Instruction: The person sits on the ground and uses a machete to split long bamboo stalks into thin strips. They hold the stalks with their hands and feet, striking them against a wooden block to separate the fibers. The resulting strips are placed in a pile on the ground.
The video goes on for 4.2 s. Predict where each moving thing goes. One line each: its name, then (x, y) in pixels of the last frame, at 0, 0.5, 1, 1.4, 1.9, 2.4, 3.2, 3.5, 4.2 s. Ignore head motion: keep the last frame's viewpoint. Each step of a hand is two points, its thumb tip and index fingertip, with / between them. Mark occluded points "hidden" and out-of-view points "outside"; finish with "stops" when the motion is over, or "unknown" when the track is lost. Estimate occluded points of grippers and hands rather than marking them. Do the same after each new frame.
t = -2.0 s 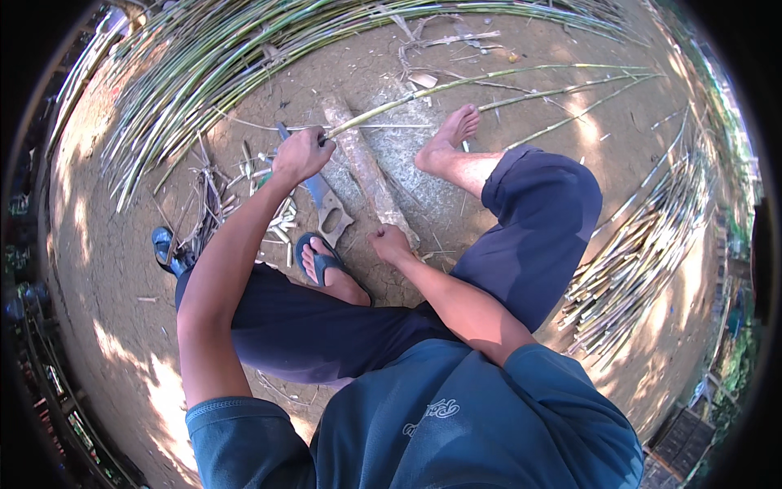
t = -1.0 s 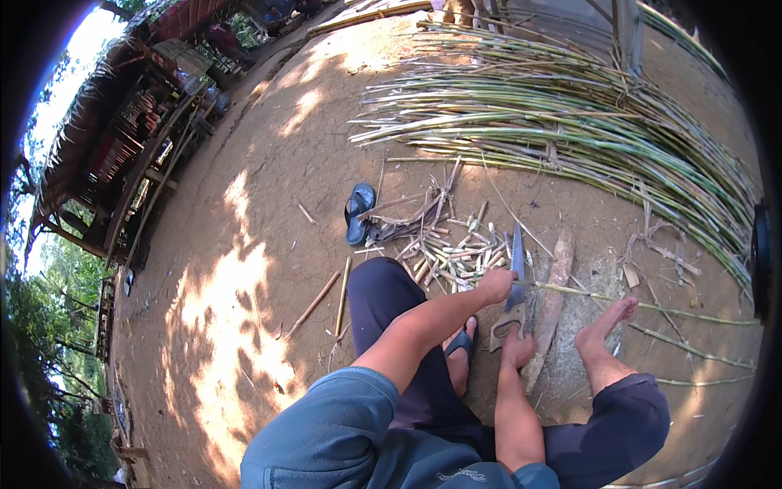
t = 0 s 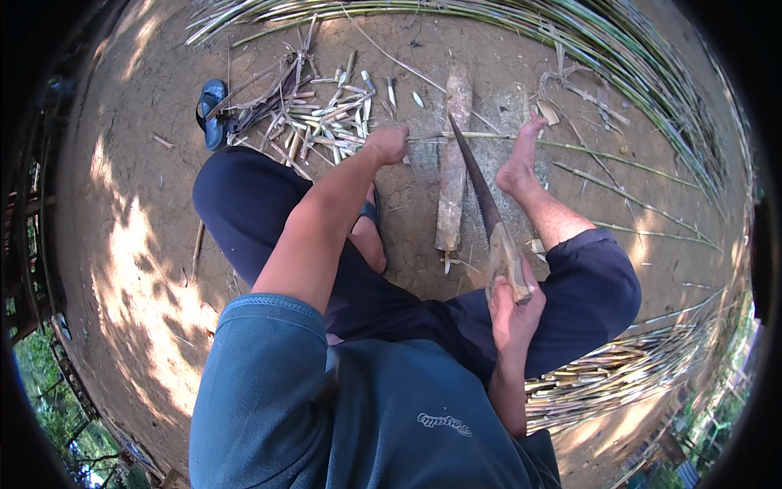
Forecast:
hand saw with wooden handle: (491, 220) (437, 181) (429, 166) (410, 162) (441, 162) (446, 165) (445, 167) (442, 154) (440, 147)
long thin green bamboo stalk: (544, 143) (536, 140) (532, 141) (523, 130) (533, 136) (532, 136) (523, 128) (524, 127) (519, 124)
left hand: (405, 145)/(402, 138) (409, 150)/(399, 139) (410, 145)/(404, 146) (404, 147)/(401, 147) (419, 146)/(413, 146) (425, 138)/(421, 143) stops
right hand: (503, 279)/(511, 252) (459, 229)/(464, 207) (456, 226)/(459, 222) (451, 224)/(454, 223) (470, 225)/(463, 233) (476, 226)/(474, 232) (476, 222)/(476, 223) (474, 217)/(475, 217) (479, 210)/(478, 211)

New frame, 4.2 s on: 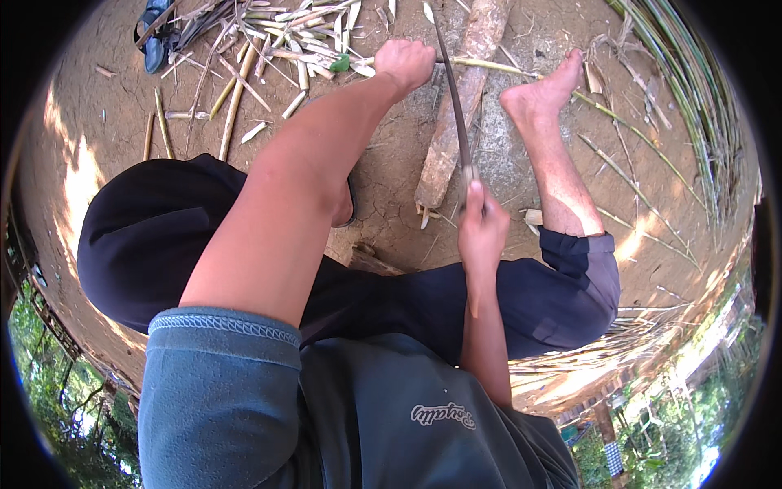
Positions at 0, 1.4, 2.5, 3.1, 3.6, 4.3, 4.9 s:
hand saw with wooden handle: (461, 128) (445, 94) (447, 125) (445, 125) (450, 123) (444, 119) (451, 150)
left hand: (425, 65)/(422, 67) (417, 50)/(413, 35) (401, 66)/(397, 63) (401, 64)/(400, 65) (413, 66)/(405, 68) (406, 67)/(401, 65) (405, 69)/(397, 68)
right hand: (481, 189)/(478, 183) (459, 132)/(457, 134) (455, 171)/(455, 167) (456, 179)/(452, 179) (459, 173)/(456, 173) (454, 176)/(454, 174) (456, 196)/(456, 189)

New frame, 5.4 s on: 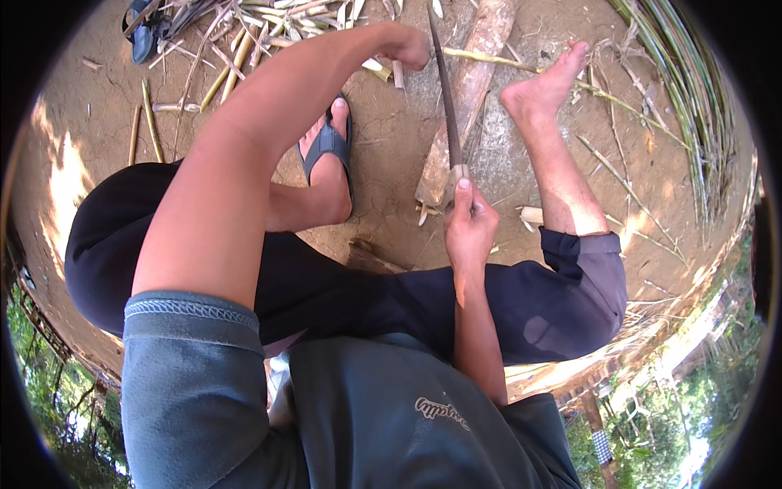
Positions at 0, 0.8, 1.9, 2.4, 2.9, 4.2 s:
hand saw with wooden handle: (452, 132) (465, 126) (465, 137) (462, 114) (453, 88) (536, 118)
long thin green bamboo stalk: (565, 79) (580, 97) (574, 93) (573, 88) (577, 84) (618, 115)
left hand: (413, 66)/(406, 66) (415, 64)/(407, 64) (397, 52)/(397, 53) (421, 57)/(420, 54) (407, 54)/(405, 52) (420, 30)/(411, 29)
right hand: (464, 178)/(461, 174) (467, 169)/(463, 164) (464, 178)/(457, 179) (475, 169)/(471, 169) (466, 136)/(465, 132) (527, 164)/(524, 150)

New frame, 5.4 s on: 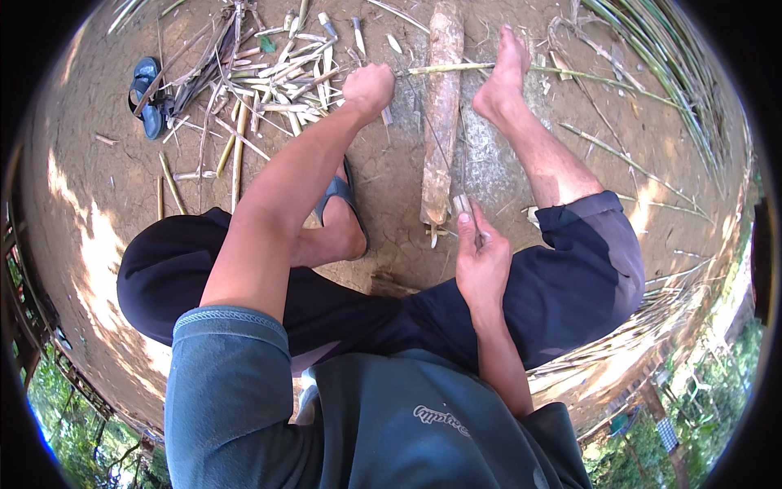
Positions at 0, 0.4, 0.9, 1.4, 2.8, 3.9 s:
hand saw with wooden handle: (447, 169) (440, 148) (455, 157) (677, 271) (623, 379) (607, 395)
long thin green bamboo stalk: (540, 70) (544, 69) (602, 111) (639, 127) (707, 295) (643, 365)
left hand: (384, 85)/(381, 86) (384, 85)/(382, 83) (337, 92)/(325, 84) (460, 72)/(444, 54) (316, 300)/(239, 319) (593, 313)/(609, 290)
right hand: (467, 214)/(476, 204) (456, 183)/(460, 171) (445, 197)/(451, 178) (624, 344)/(636, 308) (587, 393)/(596, 383) (578, 397)/(583, 399)

